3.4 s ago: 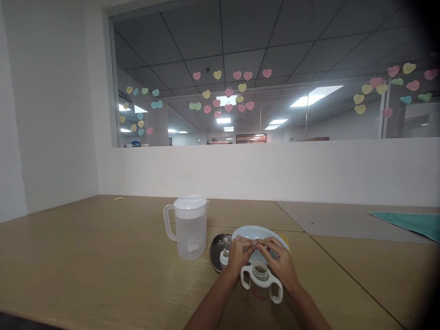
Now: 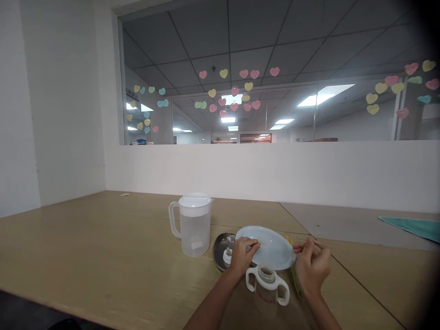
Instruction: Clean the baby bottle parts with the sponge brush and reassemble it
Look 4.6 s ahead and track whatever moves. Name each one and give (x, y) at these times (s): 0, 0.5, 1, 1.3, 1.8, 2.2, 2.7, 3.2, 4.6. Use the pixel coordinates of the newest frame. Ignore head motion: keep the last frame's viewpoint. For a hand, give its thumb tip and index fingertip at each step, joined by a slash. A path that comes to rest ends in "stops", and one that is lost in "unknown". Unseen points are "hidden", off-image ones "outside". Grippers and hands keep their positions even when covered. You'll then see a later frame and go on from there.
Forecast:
clear bottle straw with round top: (258, 244) (256, 231) (254, 218) (264, 236) (273, 243) (281, 244) (274, 257) (268, 268) (265, 271)
white bottle collar with nipple: (228, 257) (228, 257) (228, 257) (228, 257) (228, 257) (228, 257) (228, 257) (228, 257) (231, 240)
thin wire straw brush: (287, 250) (280, 248) (278, 249) (277, 250) hidden hidden hidden (278, 251) (268, 254)
right hand: (303, 239)/(302, 242) (284, 241)/(281, 243) (286, 241)/(285, 238) (286, 241)/(288, 238) (286, 241)/(289, 237) (287, 241)/(289, 237) (286, 240)/(288, 236) (294, 238)/(291, 241) (302, 253)/(299, 252)

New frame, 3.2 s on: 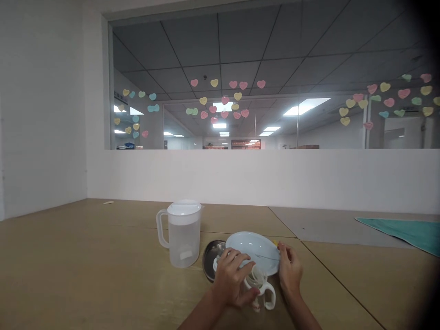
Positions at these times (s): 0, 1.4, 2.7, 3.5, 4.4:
white bottle collar with nipple: (217, 263) (221, 249) (285, 249) (282, 254) (277, 257)
thin wire straw brush: (267, 257) (254, 259) stops
left hand: (259, 291)/(260, 268) (220, 245)/(221, 246) (278, 230)/(275, 243) (288, 244)/(279, 242) (254, 280)/(264, 269)
right hand: (282, 243)/(279, 246) (289, 258)/(287, 257) (277, 246)/(282, 248) (273, 249)/(279, 243) (272, 260)/(274, 251)

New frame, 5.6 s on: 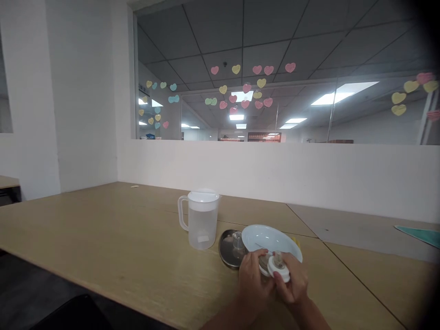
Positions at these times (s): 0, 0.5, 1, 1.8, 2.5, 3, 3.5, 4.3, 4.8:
white bottle collar with nipple: (278, 267) (268, 259) stops
left hand: (274, 271)/(267, 255) (275, 270)/(259, 246) (269, 265)/(261, 246) (272, 268)/(261, 246) (271, 267)/(259, 241) (272, 267)/(261, 243) (269, 265)/(258, 241) (269, 264)/(257, 241) (272, 266)/(258, 242)
right hand: (277, 271)/(275, 256) (266, 265)/(263, 252) (267, 261)/(262, 251) (266, 275)/(262, 262) (271, 272)/(268, 262) (274, 268)/(273, 259) (273, 259)/(272, 247) (271, 257)/(271, 247) (276, 258)/(274, 249)

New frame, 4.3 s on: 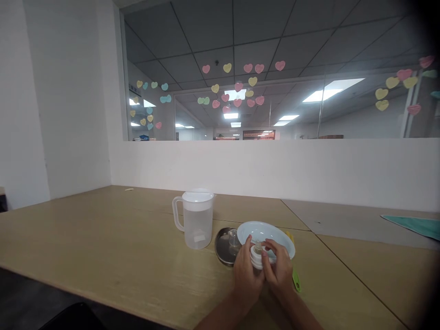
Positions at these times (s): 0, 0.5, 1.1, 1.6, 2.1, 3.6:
clear bottle cap: (233, 242) (233, 242) (233, 242) (232, 235) hidden (263, 248)
left hand: (263, 259)/(252, 238) (266, 262)/(253, 239) (266, 261)/(255, 239) (235, 232)/(233, 219) unknown

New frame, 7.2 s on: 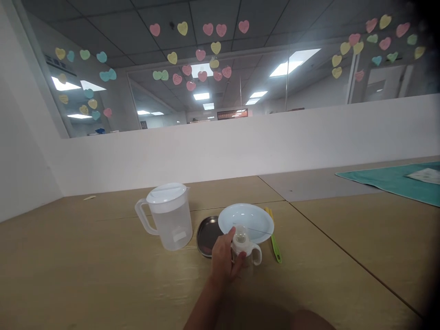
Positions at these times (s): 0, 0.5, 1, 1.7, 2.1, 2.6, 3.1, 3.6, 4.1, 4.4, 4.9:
clear bottle cap: (241, 234) (242, 235) (242, 238) (239, 236) (239, 235) (239, 229) (246, 214) hidden hidden hidden hidden
left hand: (242, 253)/(234, 229) (243, 254)/(234, 230) (246, 254)/(234, 229) (250, 258)/(241, 239) (250, 258)/(241, 238) (251, 259)/(235, 230) (250, 259)/(235, 231) (250, 258)/(238, 234) (250, 257)/(236, 234) (245, 255)/(231, 229) (248, 256)/(233, 230)

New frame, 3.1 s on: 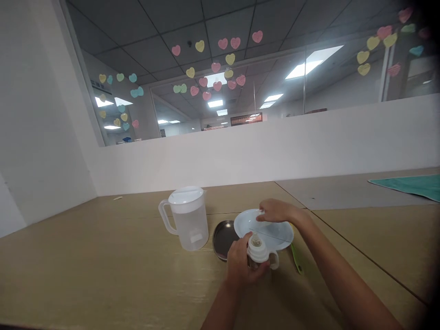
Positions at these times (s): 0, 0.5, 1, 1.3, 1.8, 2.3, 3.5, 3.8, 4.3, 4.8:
clear bottle straw with round top: hidden hidden hidden hidden hidden (256, 243) (249, 229) hidden hidden hidden
white bottle collar with nipple: (257, 246) (256, 246) (256, 247) (253, 248) (256, 245) (255, 222) (256, 206) (268, 196) (254, 214) (243, 218)
left hand: (268, 264)/(251, 234) (268, 263)/(254, 237) (267, 262)/(253, 237) (262, 259)/(247, 232) (265, 261)/(249, 233) (267, 262)/(245, 229) (248, 226)/(249, 224) (247, 228)/(247, 223) (249, 230)/(245, 220) (252, 231)/(244, 220)
right hand: (260, 220)/(263, 216) (258, 238)/(261, 236) (242, 227)/(257, 237) (255, 255)/(243, 238) (253, 231)/(259, 233) (259, 209)/(254, 211) (258, 197)/(260, 198) (271, 187)/(273, 189) (252, 204)/(255, 204) (243, 224)/(242, 215)

